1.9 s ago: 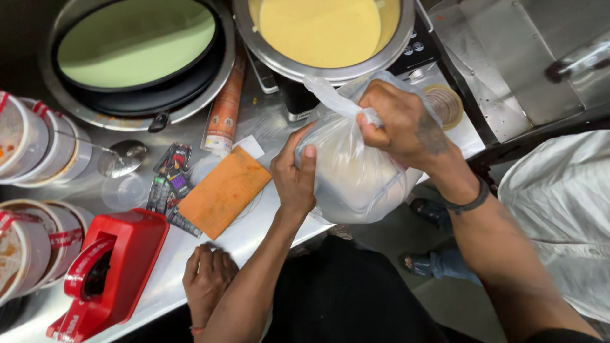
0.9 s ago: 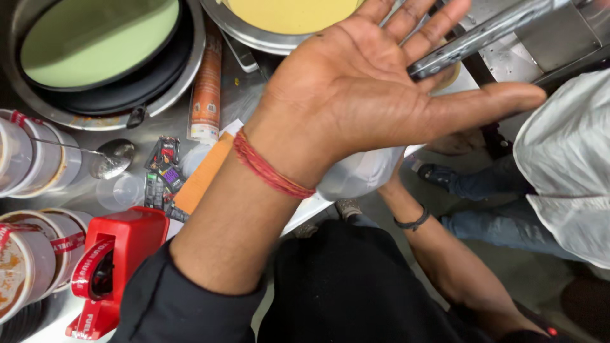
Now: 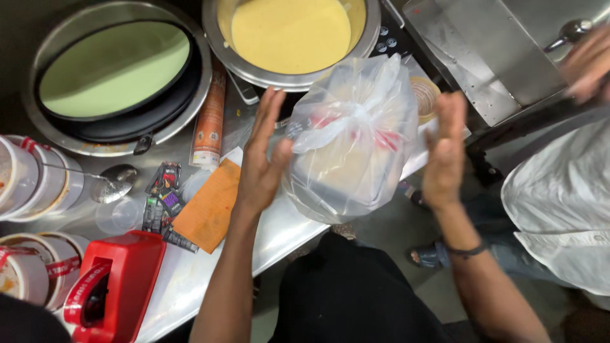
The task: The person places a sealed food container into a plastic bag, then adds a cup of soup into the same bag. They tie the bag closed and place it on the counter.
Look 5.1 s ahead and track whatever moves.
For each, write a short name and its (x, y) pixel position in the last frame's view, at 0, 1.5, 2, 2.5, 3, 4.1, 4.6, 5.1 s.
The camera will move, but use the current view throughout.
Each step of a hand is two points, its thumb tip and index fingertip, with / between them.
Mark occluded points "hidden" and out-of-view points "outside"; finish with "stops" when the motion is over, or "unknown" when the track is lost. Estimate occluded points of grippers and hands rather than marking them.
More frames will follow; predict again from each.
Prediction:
knotted plastic bag of food containers: (351, 141) (344, 151) (382, 128) (387, 124) (397, 111) (371, 101) stops
open clear plastic bag: hidden hidden hidden hidden hidden (247, 279) (271, 284) (305, 290)
left hand: (302, 146)/(287, 94) (364, 136)/(341, 131) (398, 113)/(397, 81) (412, 110)/(408, 82) (445, 78)/(422, 62) (256, 278)/(248, 282) (218, 323)/(216, 298) (254, 202)/(254, 183)
right hand: (436, 143)/(448, 94) (385, 175)/(374, 162) (411, 138)/(409, 115) (388, 142)/(382, 128) (419, 84)/(410, 77) (294, 256)/(293, 256) (249, 274)/(246, 277) (314, 255)/(309, 264)

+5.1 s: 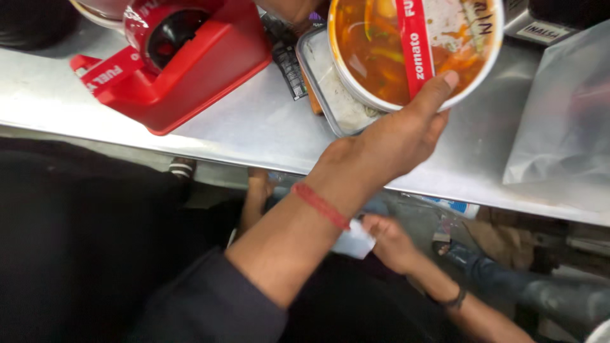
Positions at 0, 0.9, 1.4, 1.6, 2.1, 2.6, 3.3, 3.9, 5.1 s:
open clear plastic bag: (351, 240) (344, 261) (325, 252) (340, 244) (335, 251) (361, 257) (301, 228) (202, 184) (245, 203)
sealed cup of orange soup: (415, 43) (415, 43) (415, 43) (415, 43) (415, 43) (415, 43) (415, 43) (374, 55) (474, 79)
left hand: (401, 104)/(433, 78) (369, 32)/(452, 35) (334, 64)/(391, 52) (333, 35)/(405, 32) (339, 127)/(382, 120) (342, 235)/(334, 207) (180, 217)/(193, 210) (56, 128)/(83, 120) (122, 145)/(149, 137)
right hand: (368, 216)/(355, 220) (350, 247)/(349, 231) (364, 250)/(363, 244) (397, 203)/(384, 204) (403, 207)/(391, 215) (382, 216)/(385, 227) (485, 49)/(527, 21) (435, 75)/(437, 94) (381, 135)/(376, 137)

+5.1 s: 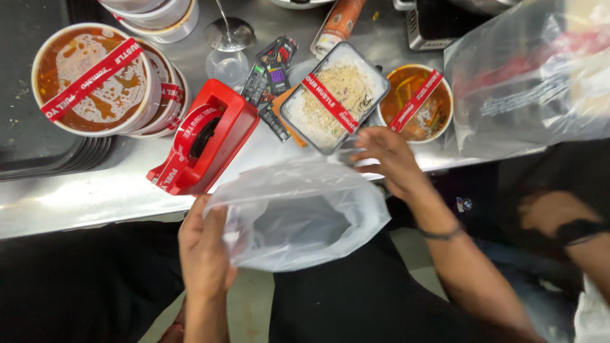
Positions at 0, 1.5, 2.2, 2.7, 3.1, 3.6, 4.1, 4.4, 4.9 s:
open clear plastic bag: (300, 214) (293, 175) (296, 180) (305, 156) (312, 151) (344, 143) (336, 168) (331, 157) (329, 183)
sealed rectangular noodle container: (334, 97) (293, 183) (296, 177) (302, 158) (302, 155) (290, 163) (299, 182) (287, 179) (295, 194)
left hand: (219, 206)/(230, 195) (254, 153)/(249, 148) (239, 164)/(239, 160) (250, 148)/(238, 136) (248, 141)/(236, 135) (252, 138)/(229, 133) (253, 165)/(237, 172) (242, 156)/(226, 159) (259, 162)/(237, 166)
right hand: (367, 139)/(364, 140) (326, 173)/(321, 158) (349, 143)/(335, 148) (358, 133)/(361, 128) (355, 120)/(367, 114) (418, 93)/(412, 72) (393, 206)/(366, 154) (441, 150)/(408, 139) (413, 210)/(397, 178)

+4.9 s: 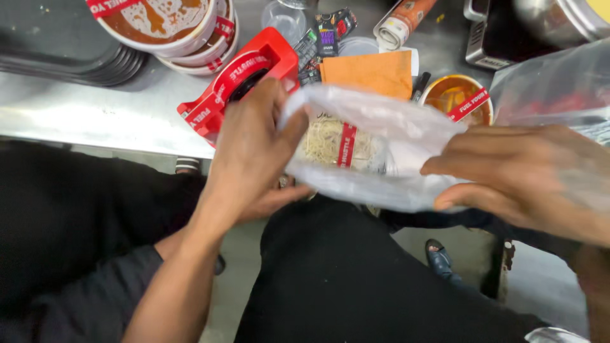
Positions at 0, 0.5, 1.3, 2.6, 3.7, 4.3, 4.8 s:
open clear plastic bag: (372, 148) (374, 136) (378, 159) (318, 171) (336, 143) (379, 116) (420, 136)
sealed rectangular noodle container: (341, 145) (332, 145) (355, 153) hidden hidden (290, 129) (326, 132)
sealed cup of orange soup: (457, 105) (457, 105) (457, 105) (382, 169) (334, 131) (356, 116) (381, 129)
left hand: (308, 106)/(285, 103) (323, 90)/(302, 97) (342, 147)/(341, 89) (378, 92)/(370, 85) (302, 156)/(302, 164) (260, 103)/(233, 115) (266, 83)/(214, 56)
right hand: (446, 196)/(436, 163) (354, 147)/(321, 100) (451, 151)/(450, 159) (430, 187)/(421, 185) (378, 154)/(389, 134) (487, 95)/(496, 103) (568, 116)/(585, 120)

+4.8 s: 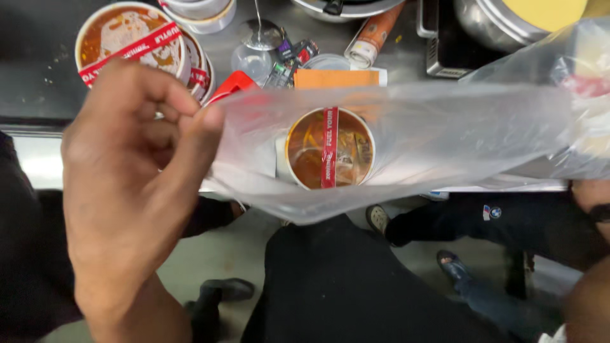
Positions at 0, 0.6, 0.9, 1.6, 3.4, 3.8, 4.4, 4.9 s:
open clear plastic bag: (381, 148) (386, 150) (386, 162) (417, 107) (369, 73) (384, 146) (355, 140) (366, 145)
sealed rectangular noodle container: (283, 157) (343, 175) (362, 181) hidden hidden hidden hidden hidden
sealed cup of orange soup: (330, 149) (327, 151) (327, 157) (344, 150) hidden (351, 161) (338, 151) (346, 152)
black marker pen: (406, 120) (406, 120) (406, 120) (406, 120) (406, 120) (406, 120) (406, 120) (442, 132)
left hand: (224, 125)/(180, 110) (253, 154)/(260, 128) (262, 158)/(263, 130) (316, 105)/(344, 103) (303, 135)/(298, 115) (298, 156)/(290, 129) (289, 162)/(285, 130) (301, 158)/(306, 133)
right hand: (526, 110)/(544, 112) (356, 173)/(362, 172) (382, 162)/(389, 162) (457, 88)/(465, 86) unknown

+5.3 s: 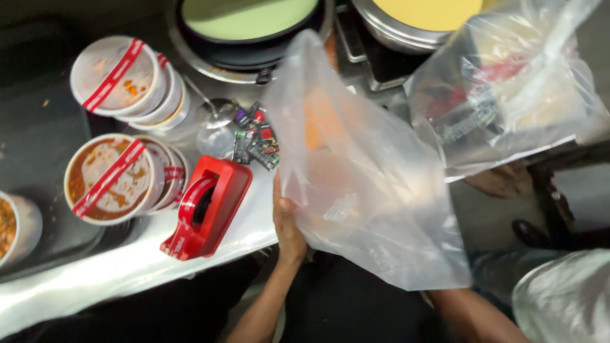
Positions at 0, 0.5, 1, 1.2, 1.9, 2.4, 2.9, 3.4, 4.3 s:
open clear plastic bag: (367, 181) (427, 140) (406, 131) (374, 118) (381, 120) stops
sealed cup of orange soup: (334, 195) (381, 171) (366, 167) (354, 154) stops
red tape dispenser: (208, 208) (208, 208) (208, 208) (208, 208) (208, 208) (205, 201) (221, 177) (230, 172) (224, 170)
left hand: (284, 202)/(280, 172) (334, 176)/(324, 151) (342, 182)/(324, 161) (343, 183)/(317, 166) (259, 227)/(229, 229) (235, 229)/(197, 238) (270, 198)/(234, 212) (279, 185)/(243, 200) (272, 202)/(232, 196)
right hand: (385, 222)/(385, 198) (441, 204)/(442, 178) (436, 184)/(433, 159) (377, 133)/(374, 115) (412, 187)/(409, 182) (369, 232)/(365, 230) (350, 249)/(347, 245) (352, 251)/(349, 247) (337, 239)/(336, 241)

